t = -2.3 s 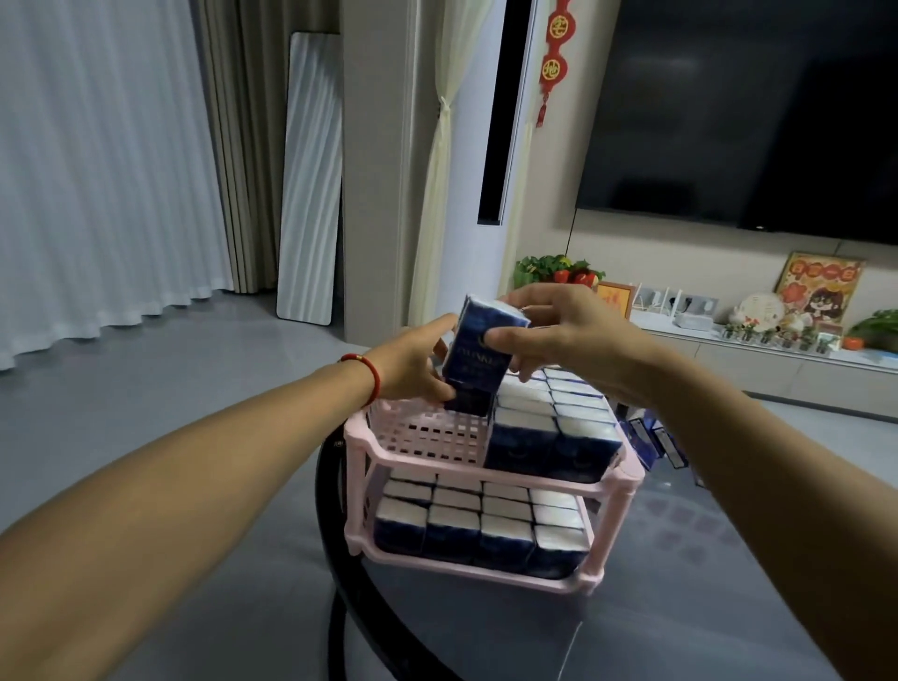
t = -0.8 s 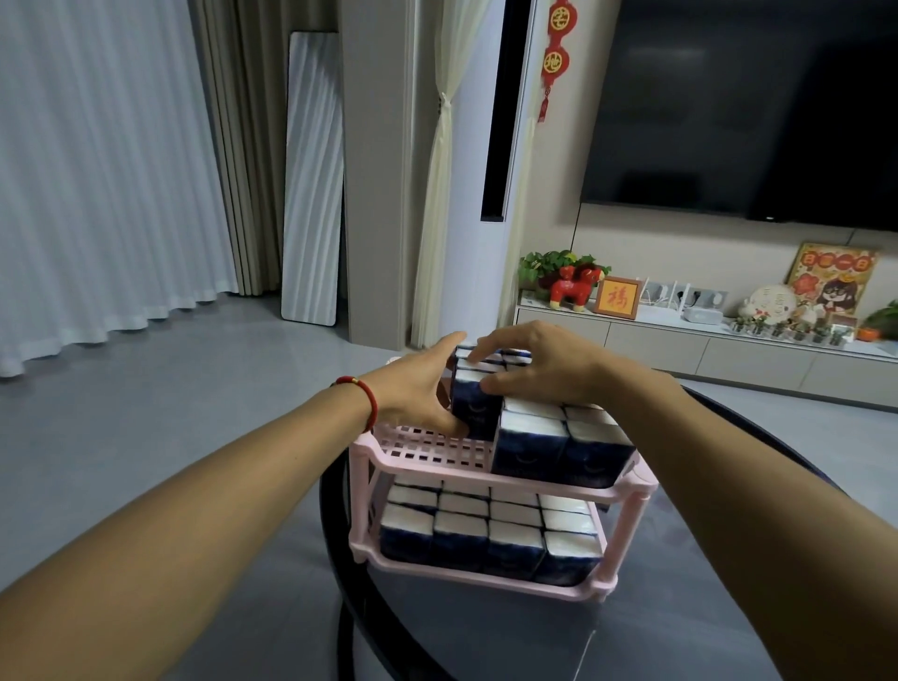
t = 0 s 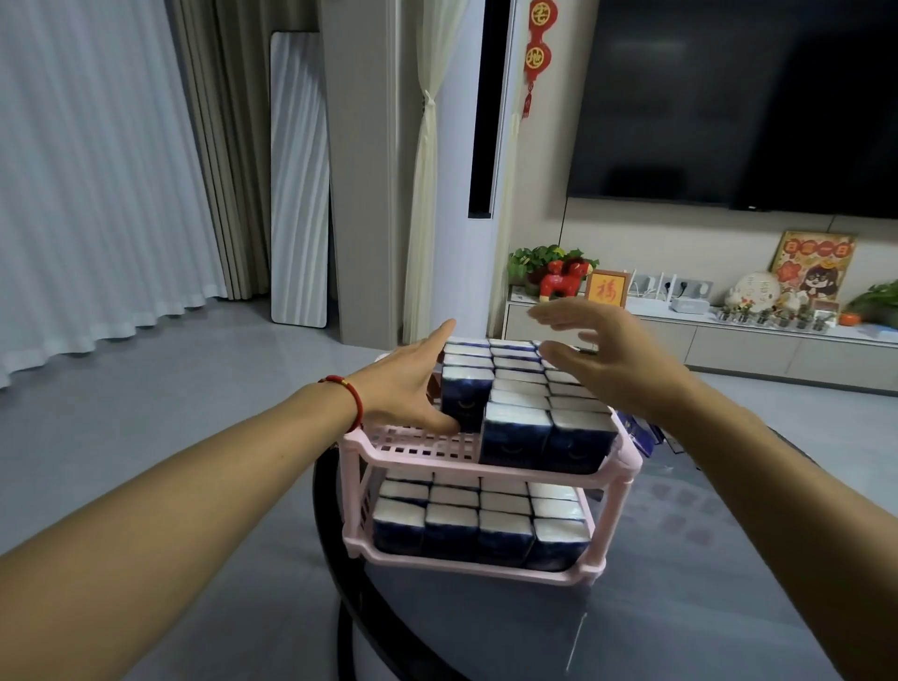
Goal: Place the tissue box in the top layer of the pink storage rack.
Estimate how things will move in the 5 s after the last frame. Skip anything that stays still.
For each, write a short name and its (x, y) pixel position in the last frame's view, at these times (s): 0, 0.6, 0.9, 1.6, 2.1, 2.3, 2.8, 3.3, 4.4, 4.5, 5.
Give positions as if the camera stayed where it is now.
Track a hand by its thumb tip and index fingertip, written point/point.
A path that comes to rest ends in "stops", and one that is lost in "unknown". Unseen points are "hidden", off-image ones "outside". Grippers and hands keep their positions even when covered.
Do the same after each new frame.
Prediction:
blue tissue pack: hidden (820, 485) (820, 485) (767, 550) (742, 556) (738, 557) (727, 601) (639, 629) (436, 381) (432, 361) (458, 382)
blue tissue pack: hidden (722, 435) (722, 435) (722, 435) (710, 433) (725, 440) (779, 603) (678, 658) (433, 432) (428, 406) (450, 416)
left hand: (468, 431)/(463, 319) (468, 346)/(504, 333) (740, 613)/(744, 581) (747, 569)/(707, 511) (742, 576)/(711, 549) (737, 575)/(712, 546) (746, 649)/(755, 605) outside/(640, 600) (430, 447)/(445, 378) (428, 416)/(441, 357) (454, 415)/(466, 366)
right hand: (541, 346)/(528, 311) (727, 496)/(721, 466) (734, 559)/(738, 522) (777, 585)/(771, 551) (717, 446)/(719, 410) (723, 456)/(735, 424) (801, 642)/(750, 561) outside/(674, 563) (603, 570)/(574, 551) (591, 570)/(569, 554) (614, 516)/(618, 461)

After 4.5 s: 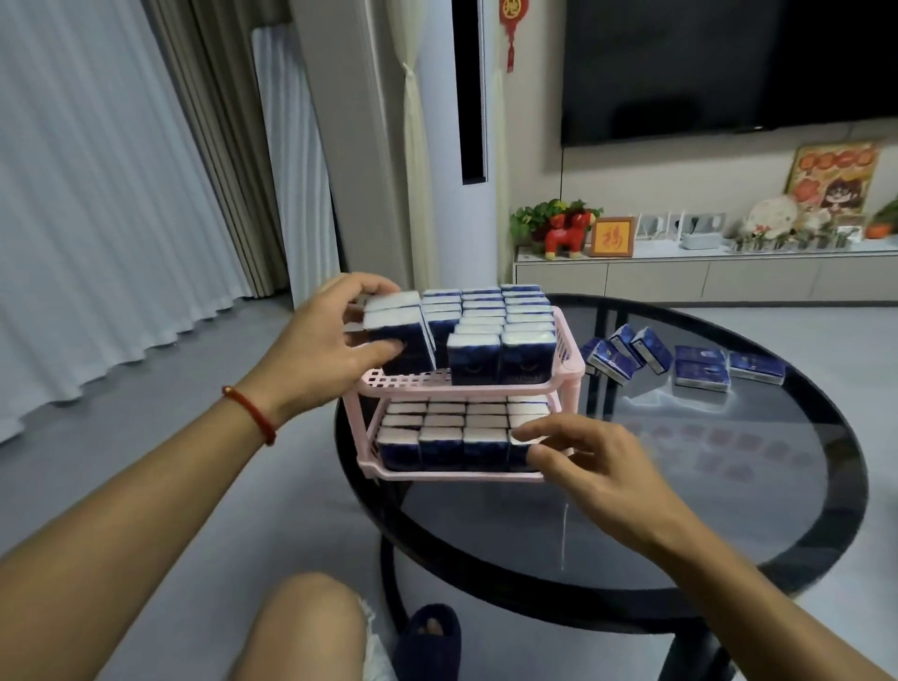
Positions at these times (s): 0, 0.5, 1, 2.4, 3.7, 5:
blue tissue pack: (397, 303) (433, 325) stops
blue tissue pack: (398, 340) (430, 353) (432, 351) (432, 343) stops
blue tissue pack: (700, 375) (700, 375) (700, 375) (700, 375) (670, 453) (558, 461)
blue tissue pack: (756, 366) (756, 366) (756, 366) (756, 366) (746, 367) (571, 479)
left hand: (398, 346)/(400, 298) (430, 351)/(436, 309) (445, 361)/(434, 301) (568, 470)/(585, 451) (671, 454)/(663, 453) (593, 515)/(566, 462)
right hand: (533, 446)/(516, 436) (554, 407)/(554, 364) (526, 362)/(557, 309) (664, 426)/(681, 406) (748, 383)/(758, 374) (592, 467)/(584, 417)

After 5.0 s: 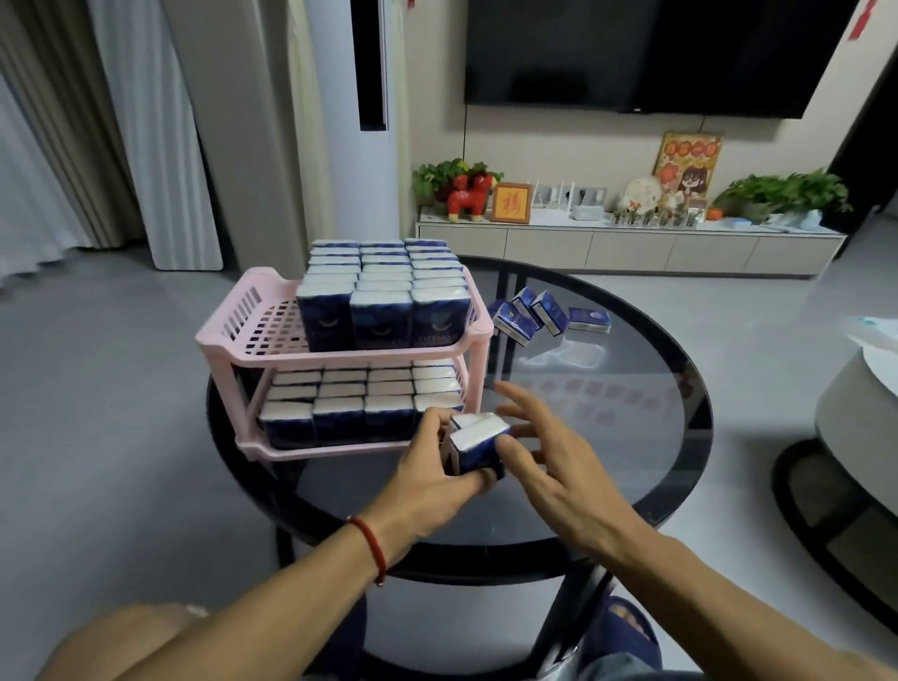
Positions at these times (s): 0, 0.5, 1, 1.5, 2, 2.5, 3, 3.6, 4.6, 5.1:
blue tissue pack: (464, 425) (451, 450) (374, 461) (320, 453) (322, 451) (454, 471) (536, 435) (532, 437) (479, 395) (212, 214)
blue tissue pack: (480, 445) (465, 481) (422, 455) (314, 312) (317, 322) (335, 322) stops
blue tissue pack: (514, 323) (514, 323) (514, 323) (514, 323) (514, 323) (514, 323) (513, 321) (563, 370) (499, 437) (232, 258)
left hand: (500, 477)/(473, 427) (471, 492)/(457, 429) (397, 489)/(380, 445) (334, 462)/(330, 434) (338, 459)/(333, 424) (452, 466)/(456, 438) (532, 433)/(523, 414) (531, 431)/(520, 414) (498, 445)/(482, 376) (233, 268)/(221, 214)
right hand: (501, 431)/(493, 381) (478, 465)/(457, 423) (431, 454)/(418, 422) (316, 298)/(307, 263) (331, 323)/(317, 286) (555, 403)/(539, 386) (506, 354)/(511, 307) (577, 360)/(563, 368) (551, 369)/(532, 355) (466, 365)/(471, 351)

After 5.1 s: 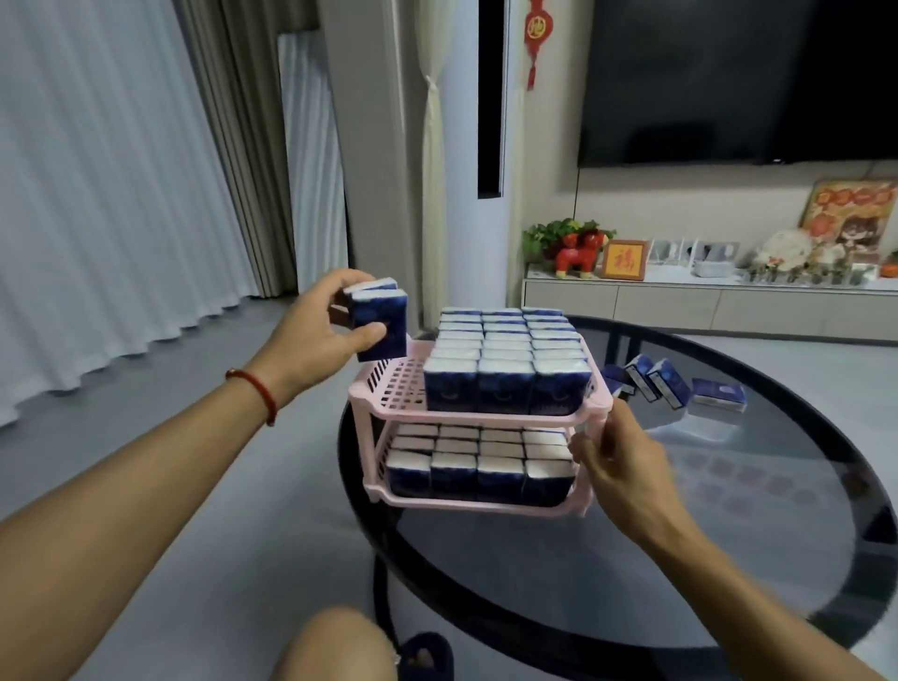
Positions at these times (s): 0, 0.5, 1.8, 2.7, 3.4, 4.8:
blue tissue pack: (369, 288) (430, 307) stops
blue tissue pack: (380, 324) (435, 335) (428, 343) (433, 330) stops
blue tissue pack: (617, 386) (617, 386) (617, 386) (617, 386) (700, 477) (576, 512)
blue tissue pack: (643, 376) (643, 376) (643, 376) (643, 376) (643, 376) (581, 548)
left hand: (380, 332)/(376, 289) (436, 343)/(436, 307) (435, 365)/(440, 298) (684, 578)/(700, 548) (692, 504)/(674, 452) (577, 563)/(577, 489)
right hand: (577, 434)/(583, 420) (598, 433)/(602, 427) (594, 437)/(598, 411) (610, 419)/(610, 380) (712, 464)/(713, 478) (559, 584)/(585, 475)

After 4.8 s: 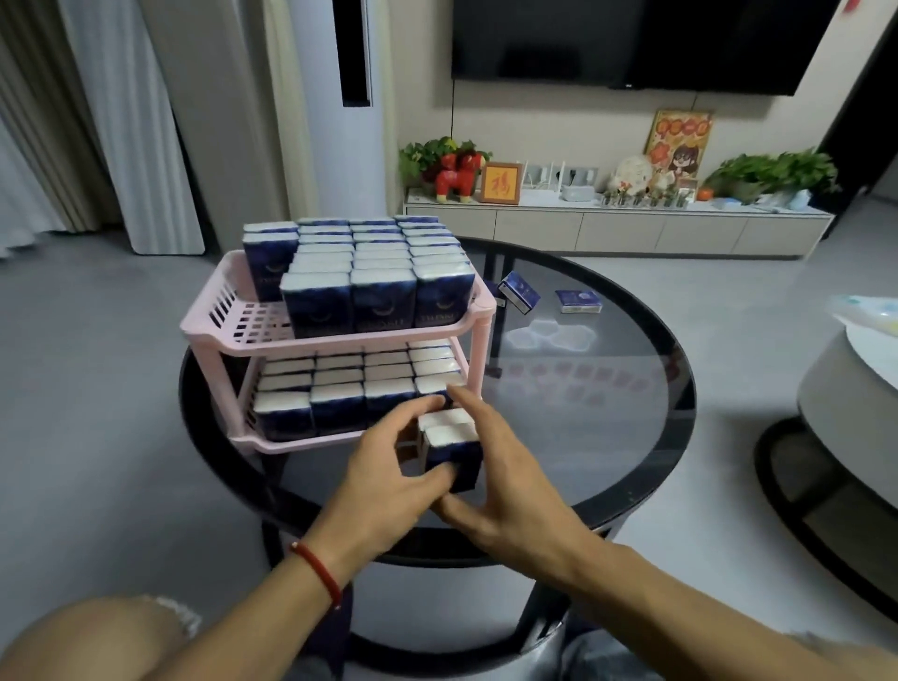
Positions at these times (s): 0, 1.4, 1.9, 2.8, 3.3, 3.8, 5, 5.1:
blue tissue pack: (578, 300) (578, 300) (578, 300) (578, 300) (578, 300) (575, 318) (553, 367) (555, 384)
blue tissue pack: (442, 420) (266, 238) (275, 245) (268, 240) (268, 240) hidden hidden hidden
blue tissue pack: (453, 454) (266, 274) (271, 279) (268, 271) stops
blue tissue pack: (518, 292) (518, 292) (518, 292) (518, 292) (518, 292) (518, 292) (596, 357) (602, 368)
left hand: (450, 468)/(447, 399) (264, 292)/(271, 229) (287, 309)/(292, 232) (220, 245)/(258, 189) (575, 398)/(575, 369) (569, 376)/(549, 354) (548, 382)/(550, 351) (546, 392)/(553, 361)
right hand: (431, 491)/(452, 383) (443, 417)/(426, 382) (445, 421)/(420, 398) (506, 384)/(491, 368) (585, 344)/(607, 315) (562, 329)/(574, 317) (578, 371)/(601, 347) (576, 384)/(608, 340)

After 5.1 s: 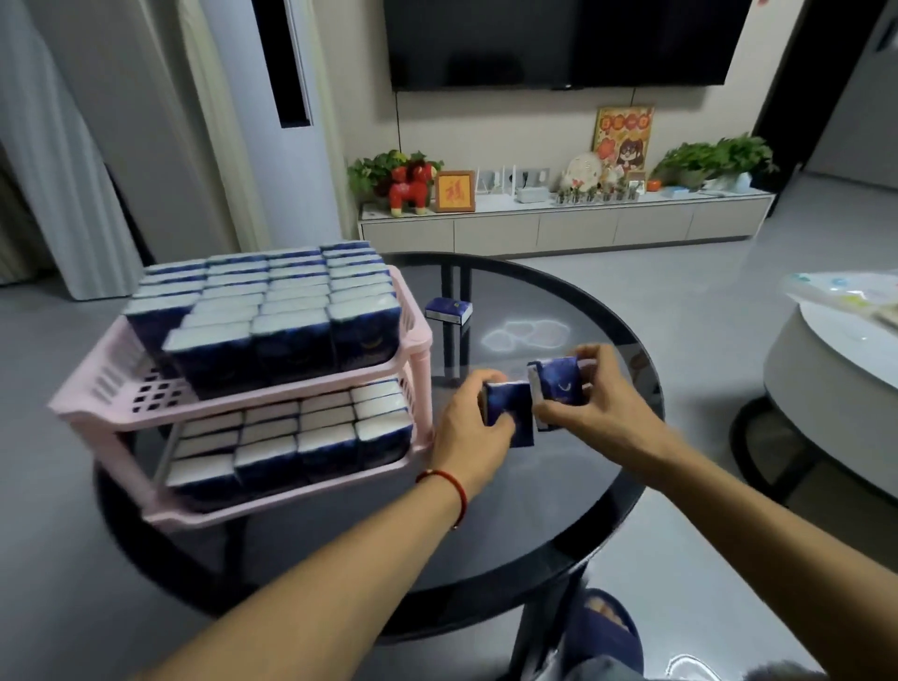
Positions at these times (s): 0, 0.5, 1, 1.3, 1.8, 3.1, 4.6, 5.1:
blue tissue pack: (508, 413) (382, 500) (338, 519) (252, 518) (39, 270) (142, 318) stops
blue tissue pack: (557, 388) (419, 512) (367, 538) (295, 538) (76, 325) (160, 364) (128, 364) (128, 364)
blue tissue pack: (449, 310) (449, 310) (449, 310) (449, 310) (449, 310) (449, 310) (449, 310) (463, 348)
left hand: (503, 419)/(507, 384) (410, 544)/(412, 475) (364, 561)/(355, 468) (289, 564)/(284, 464) (84, 351)/(74, 253) (179, 395)/(117, 274) (491, 492)/(492, 452) (487, 488)/(488, 464)
right hand: (533, 408)/(562, 355) (392, 565)/(413, 464) (374, 529)/(369, 463) (347, 518)/(343, 449) (348, 537)/(324, 507) (364, 183)/(313, 286) (454, 338)/(466, 298) (477, 362)/(482, 352)

